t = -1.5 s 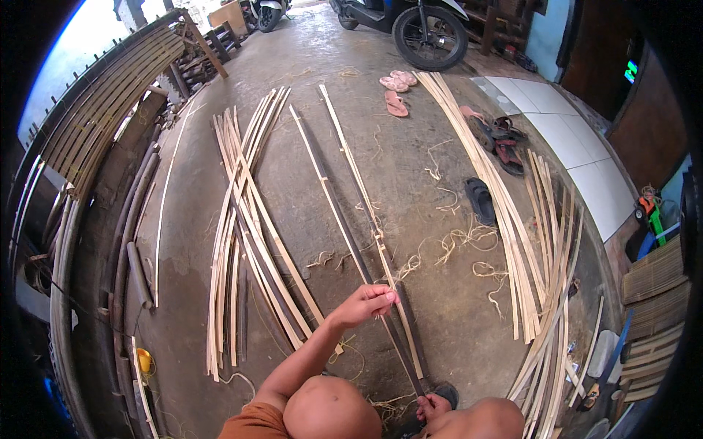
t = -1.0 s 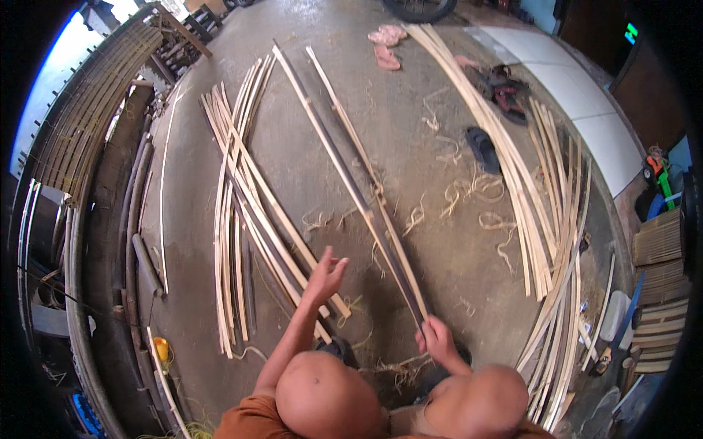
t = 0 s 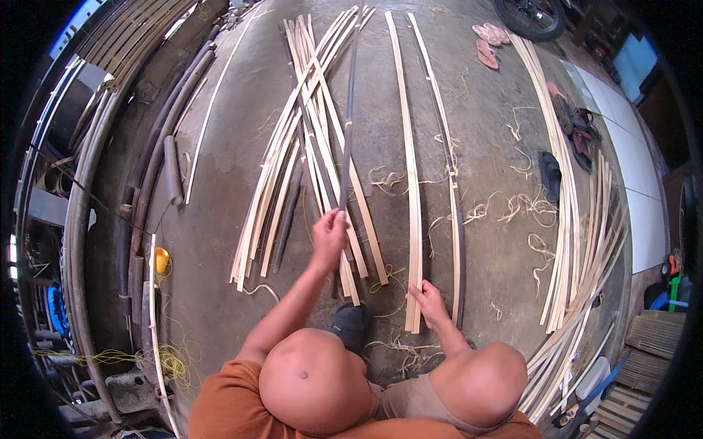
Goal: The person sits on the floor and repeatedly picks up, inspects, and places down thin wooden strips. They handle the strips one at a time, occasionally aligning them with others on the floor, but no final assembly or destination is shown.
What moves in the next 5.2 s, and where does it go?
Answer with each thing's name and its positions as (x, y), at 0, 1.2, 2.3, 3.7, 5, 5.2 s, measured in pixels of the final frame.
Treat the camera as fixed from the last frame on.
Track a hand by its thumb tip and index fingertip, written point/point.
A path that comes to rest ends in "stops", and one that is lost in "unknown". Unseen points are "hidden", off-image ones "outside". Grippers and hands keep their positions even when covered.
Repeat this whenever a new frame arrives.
dark bamboo strip: (347, 148) (269, 147) hidden hidden hidden hidden
pale bamboo strip: (410, 165) (316, 145) hidden hidden hidden hidden
pale bamboo strip: (414, 167) (397, 164) (291, 126) hidden hidden hidden
dark bamboo strip: (453, 172) (453, 172) (453, 172) (419, 200) (400, 230) (410, 228)
fiber tie: (451, 172) (451, 172) (451, 172) (423, 177) (393, 265) (409, 258)
left hand: (338, 214)/(344, 217) (325, 195)/(330, 199) (266, 183)/(262, 184) (417, 285)/(411, 266) (391, 294)/(389, 274) (398, 291)/(395, 272)
right hand: (409, 285)/(408, 288) (389, 295)/(386, 297) (459, 286)/(472, 280) (428, 265)/(429, 266) (399, 265)/(401, 266) (418, 252)/(410, 254)

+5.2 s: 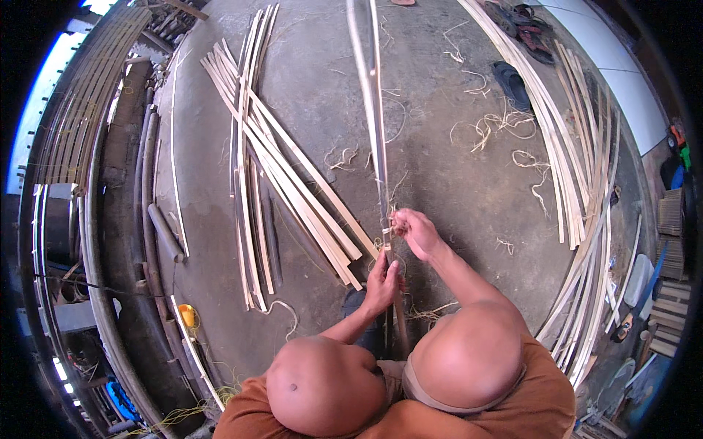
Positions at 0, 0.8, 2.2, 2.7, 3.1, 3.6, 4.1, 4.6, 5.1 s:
dark bamboo strip: (382, 195) (377, 166) (381, 171) (379, 175) (361, 164) (365, 147) (348, 151) (322, 157) (274, 149)
pale bamboo strip: hidden hidden hidden hidden (358, 157) (364, 144) (341, 146) (333, 157) (357, 139)
pale bamboo strip: hidden hidden hidden hidden (361, 156) (366, 143) (347, 144) (336, 155) (362, 136)
fiber tie: (392, 225) (395, 213) (395, 213) (387, 189) (376, 186) (374, 174) (401, 162) hidden hidden
left hand: (395, 262)/(387, 244) (390, 240)/(378, 219) (385, 238)/(382, 222) (389, 234)/(377, 217) (375, 225)/(360, 208) (385, 210)/(371, 190) (360, 183)/(357, 171) (335, 175)/(337, 175) (278, 163)/(289, 166)
right hand: (395, 217)/(389, 222) (408, 230)/(410, 238) (387, 207)/(399, 214) (378, 189)/(381, 190) (373, 180)/(380, 181) (368, 177)/(378, 165) (415, 204)/(418, 179) (381, 248)/(379, 256) (402, 243)/(406, 252)

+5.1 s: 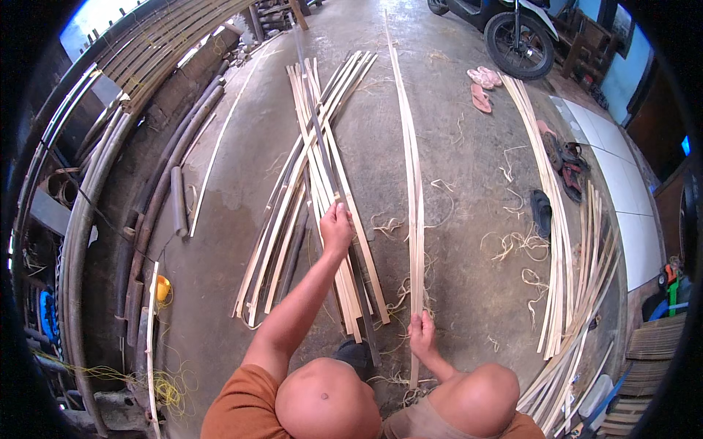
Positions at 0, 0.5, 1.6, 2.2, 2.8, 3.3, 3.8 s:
pale bamboo strip: (421, 214) (414, 215) (335, 210) hidden hidden hidden hidden
bunch of bamboo strips: (288, 187) (288, 187) (288, 187) (278, 194) (291, 170) (310, 96) (330, 87)
bunch of bamboo strips: (333, 198) (333, 198) (333, 198) (322, 194) (330, 178) (374, 93) (374, 92)
left hand: (341, 202)/(348, 209) (391, 243)/(385, 240) (284, 266)/(251, 244) (291, 273)/(258, 247) (279, 264)/(263, 256) (299, 187)/(280, 180) (309, 152)/(294, 145)
right hand: (414, 315)/(413, 324) (402, 314)/(400, 319) (367, 271)/(382, 237) (336, 278)/(359, 248) (351, 267)/(368, 248) (422, 162)/(433, 141) (398, 150)/(411, 137)

